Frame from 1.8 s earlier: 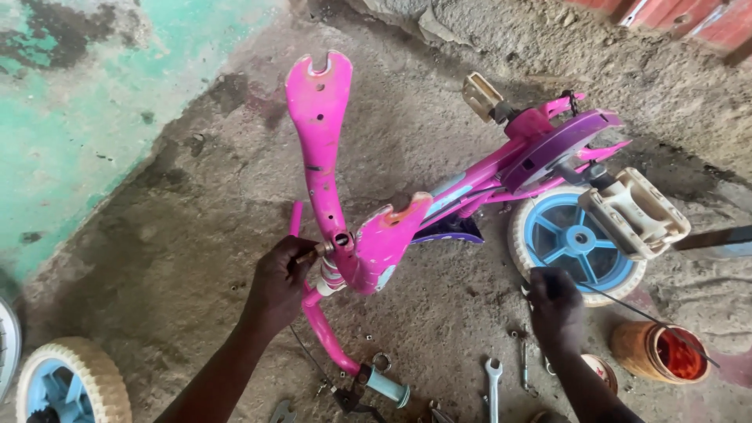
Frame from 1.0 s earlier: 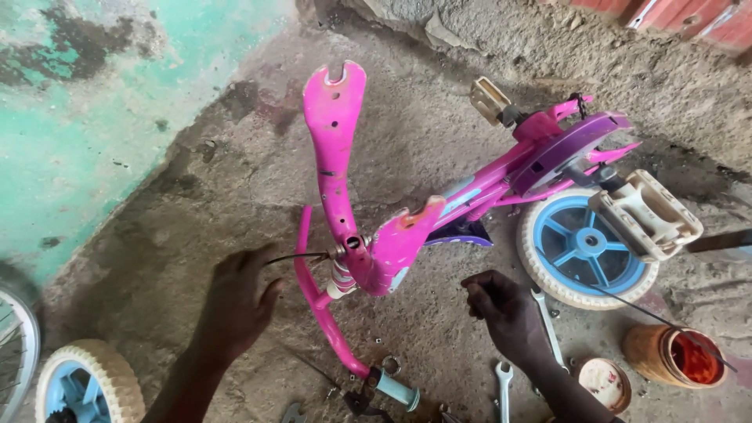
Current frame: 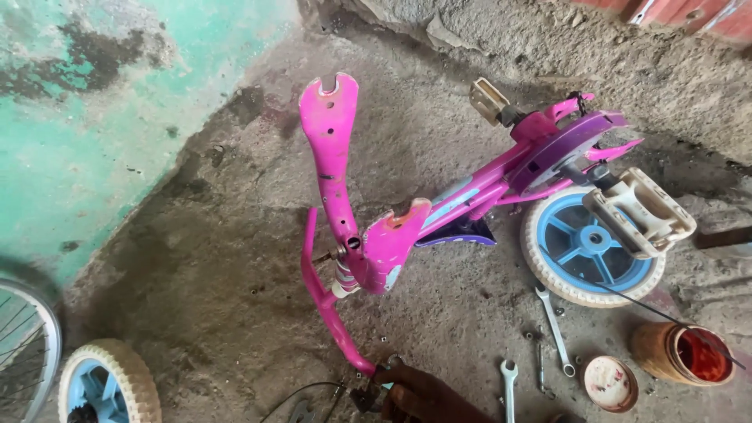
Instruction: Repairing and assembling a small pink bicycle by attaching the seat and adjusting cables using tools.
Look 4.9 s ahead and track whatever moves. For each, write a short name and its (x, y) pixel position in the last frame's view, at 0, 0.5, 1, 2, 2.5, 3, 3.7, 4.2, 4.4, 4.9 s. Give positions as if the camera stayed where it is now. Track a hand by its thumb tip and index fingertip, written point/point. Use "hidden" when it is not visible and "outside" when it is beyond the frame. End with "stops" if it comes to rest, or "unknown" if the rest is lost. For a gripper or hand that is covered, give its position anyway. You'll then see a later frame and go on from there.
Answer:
black brake cable: (300, 390) (300, 390) (279, 403) (353, 376) (352, 374) (335, 342) (349, 336) (410, 308) stops
right hand: (401, 392)/(379, 381) (391, 400)/(384, 404) (397, 392)/(404, 378) (378, 278)/(375, 283) (380, 275)/(377, 282) (422, 251)/(423, 248) (418, 249)/(410, 239) (451, 227)/(450, 221) (447, 232)/(449, 221) (445, 225)/(446, 232)

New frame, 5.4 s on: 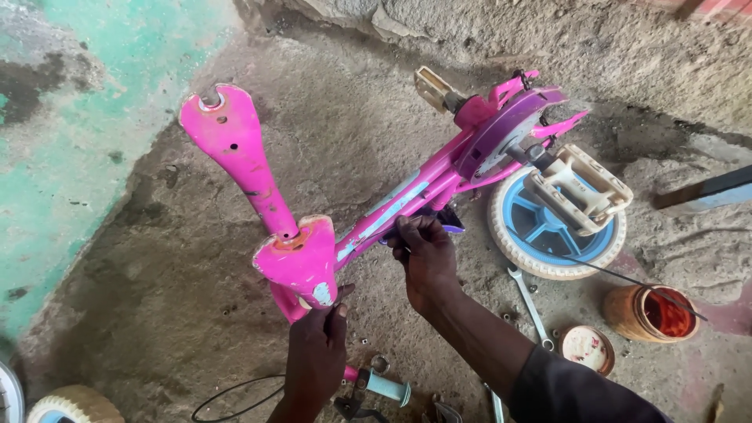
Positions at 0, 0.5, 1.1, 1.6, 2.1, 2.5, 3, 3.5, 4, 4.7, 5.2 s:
black brake cable: (329, 315) (327, 318) (337, 309) (340, 301) (314, 314) (317, 314) (314, 312) (327, 305) (306, 307) (301, 313) (295, 307)
left hand: (343, 313)/(354, 289) (337, 331)/(342, 306) (343, 320)/(347, 287) (344, 313)/(348, 281) (304, 337)/(305, 311) (310, 339)/(312, 322) (290, 353)/(291, 331) (328, 322)/(333, 301) (280, 338)/(288, 324) (274, 352)/(287, 338) (273, 347)/(289, 333)
right hand: (403, 221)/(409, 231) (411, 210)/(411, 213) (417, 205)/(420, 210) (439, 200)/(438, 195) (479, 189)/(483, 196) (487, 207)/(492, 206) (539, 216)/(538, 219) (590, 230)/(596, 233) (584, 239)/(588, 234) (442, 211)/(436, 190) (444, 199)/(443, 197)

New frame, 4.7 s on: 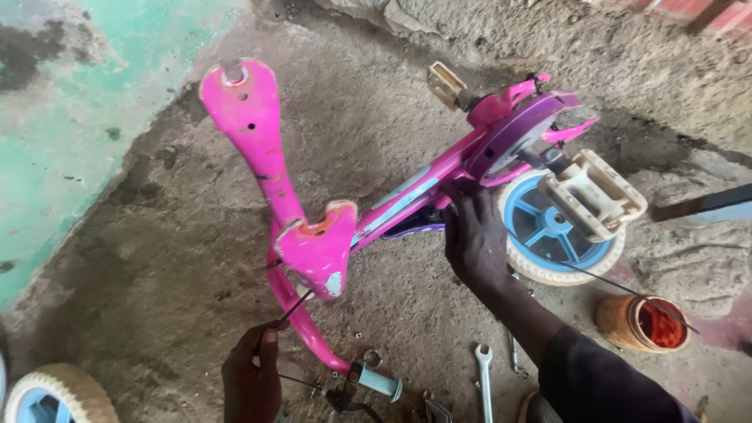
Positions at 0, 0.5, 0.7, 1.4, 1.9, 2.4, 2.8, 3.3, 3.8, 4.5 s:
small pink bicycle frame: (388, 211) (388, 211) (388, 211) (388, 211) (388, 211) (388, 211) (388, 211) (388, 211) (388, 211) (371, 199)
black brake cable: (301, 301) (295, 295) (303, 294) (317, 288) (309, 294) (318, 294) (316, 292) (312, 299) (317, 295) (332, 248)
left hand: (270, 339)/(283, 326) (271, 333)/(288, 320) (273, 330)/(289, 325) (306, 303)/(319, 291) (287, 324)/(303, 310) (297, 328)/(312, 313) (313, 302)/(321, 291) (296, 338)/(301, 328) (318, 355)/(317, 345) (286, 348)/(304, 332)
right hand: (448, 207)/(443, 186) (449, 195)/(448, 194) (461, 198)/(457, 193) (489, 201)/(496, 200) (474, 209)/(471, 208) (466, 212)/(462, 214) (475, 213)/(472, 217) (472, 212)/(467, 210) (469, 211)/(465, 212) (482, 201)/(476, 198)

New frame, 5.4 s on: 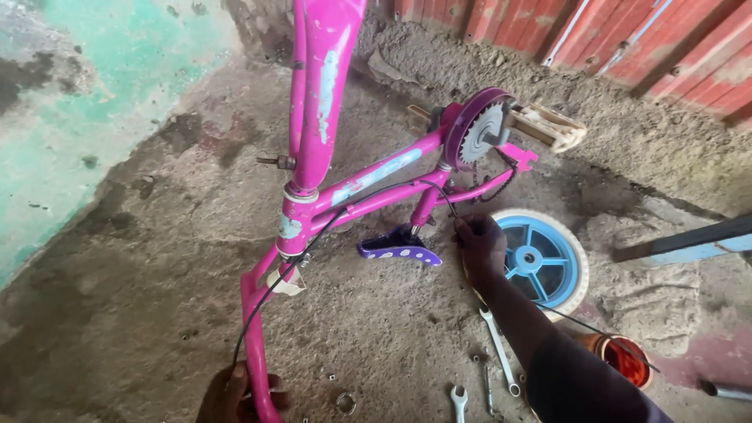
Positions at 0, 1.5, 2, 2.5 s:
left hand: (239, 366)/(268, 378) (248, 379)/(263, 381) (247, 372)/(263, 369) (216, 386)/(232, 386)
right hand: (459, 223)/(461, 227) (451, 224)/(462, 212) (467, 208)/(455, 199) (462, 206)/(453, 195)

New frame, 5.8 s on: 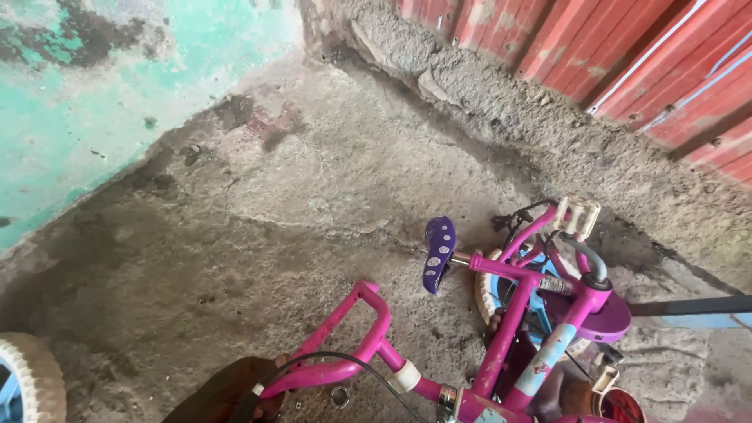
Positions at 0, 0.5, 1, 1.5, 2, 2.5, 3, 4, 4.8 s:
small pink bicycle frame: hidden (516, 312) (383, 240) (335, 325) (375, 294) (361, 282) (364, 272) (353, 279) (352, 281)

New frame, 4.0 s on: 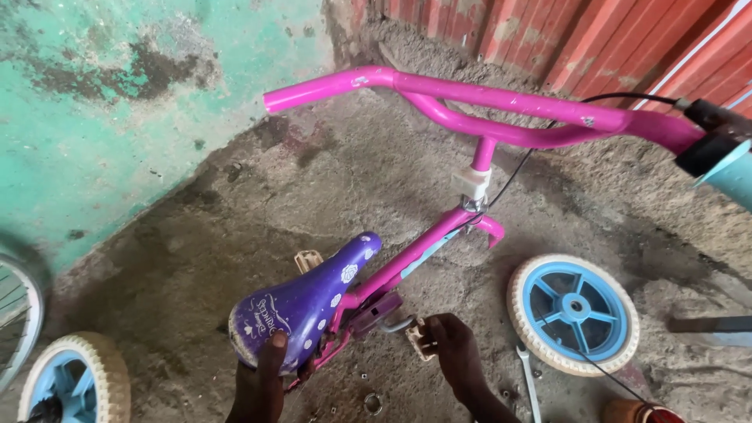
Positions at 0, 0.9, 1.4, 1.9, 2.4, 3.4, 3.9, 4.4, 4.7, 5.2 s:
small pink bicycle frame: (402, 266) (425, 247) (452, 275) outside (428, 379) (203, 352) (328, 329) (336, 343) (300, 388) outside
right hand: (433, 324)/(424, 329) (530, 115)/(550, 76) (696, 132)/(687, 169) outside outside/(654, 213) outside outside outside outside outside

